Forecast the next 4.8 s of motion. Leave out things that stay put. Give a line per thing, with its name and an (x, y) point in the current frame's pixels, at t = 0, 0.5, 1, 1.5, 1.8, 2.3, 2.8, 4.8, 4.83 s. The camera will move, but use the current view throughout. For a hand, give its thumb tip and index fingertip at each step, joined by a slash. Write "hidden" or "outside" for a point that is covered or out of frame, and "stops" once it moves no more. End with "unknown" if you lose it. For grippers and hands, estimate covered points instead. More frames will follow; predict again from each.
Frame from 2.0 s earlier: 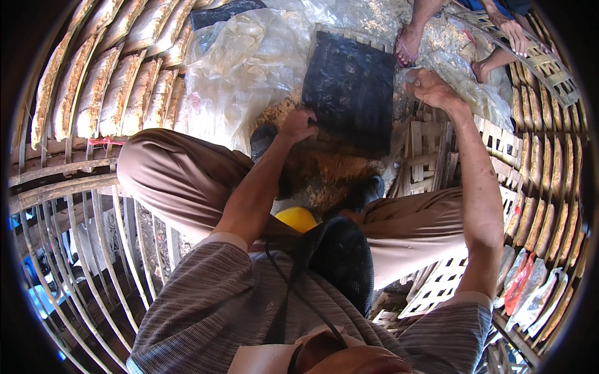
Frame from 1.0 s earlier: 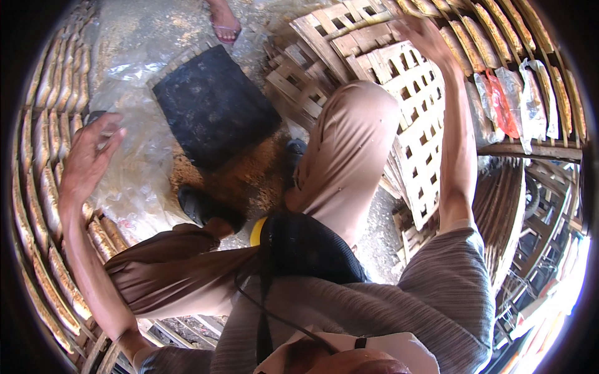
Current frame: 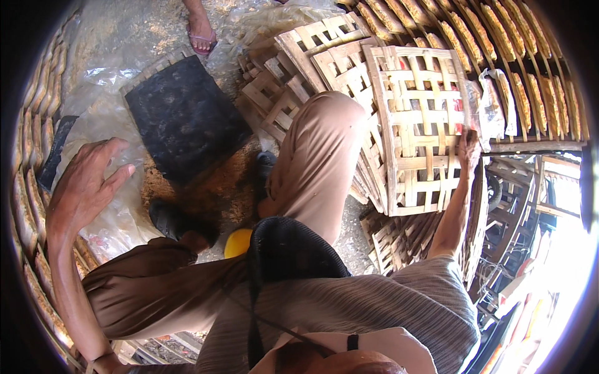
woven bamboo lattice tray: (419, 126) (461, 118) (445, 118) (447, 129) (412, 128) (386, 132) (385, 133) (454, 98) (454, 90)
left hand: (122, 171)/(117, 147) (126, 181)/(122, 151) (122, 185)/(115, 157) (129, 177)/(124, 149) (137, 172)/(133, 144) (130, 170)/(127, 143) (129, 177)/(126, 149) (134, 176)/(125, 151) (135, 170)/(125, 147)
right hand: (462, 127)/(466, 127) (494, 119)/(499, 125) (486, 115)/(490, 120) (493, 124)/(492, 137) (454, 127)/(449, 118) (379, 78)/(387, 72) (370, 78)/(371, 77) (489, 101)/(494, 105) (491, 100)/(496, 104)

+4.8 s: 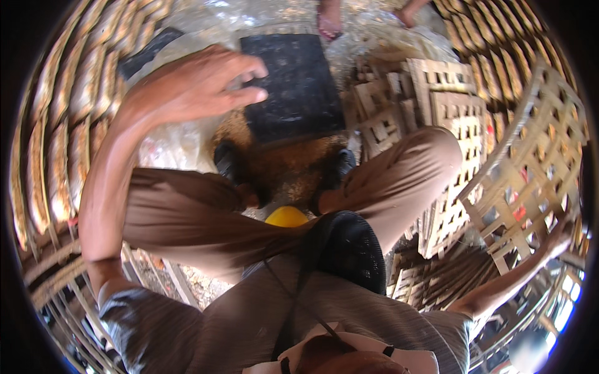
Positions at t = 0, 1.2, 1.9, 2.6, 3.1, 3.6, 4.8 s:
woven bamboo lattice tray: (526, 170) (255, 2) (137, 63) (142, 46) (181, 20) outside outside
black rectangular mat: (293, 86) hidden (284, 83) (277, 55) (280, 38) hidden hidden
left hand: (257, 98)/(251, 75) outside unknown
right hand: (551, 193)/(553, 198) outside/(368, 9) (295, 117)/(304, 107) (291, 108)/(286, 89) outside outside outside

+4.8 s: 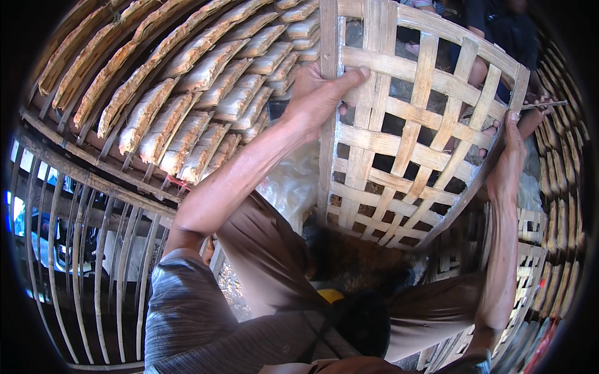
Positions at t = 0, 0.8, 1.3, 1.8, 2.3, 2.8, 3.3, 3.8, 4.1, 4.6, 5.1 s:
woven bamboo lattice tray: (414, 126) (414, 125) (418, 126) (411, 128) (406, 166) (407, 174) stops
left hand: (368, 76)/(361, 81) (357, 69)/(359, 74) (343, 52)/(347, 62) (357, 62)/(356, 69) (366, 130)/(361, 119) (398, 125)/(394, 109) (407, 132)/(408, 127) (389, 138)/(390, 132) (393, 134)/(394, 129) (400, 135)/(404, 121) (371, 123)/(373, 119)
right hand: (512, 116)/(496, 116) (512, 115)/(494, 111) (510, 114)/(494, 109) (500, 120)/(489, 125) (467, 150)/(470, 153) (474, 137)/(473, 141) (470, 142)/(471, 143) (470, 151)/(475, 148) (469, 161)/(467, 149) (485, 134)/(478, 129) (481, 143)/(479, 145)

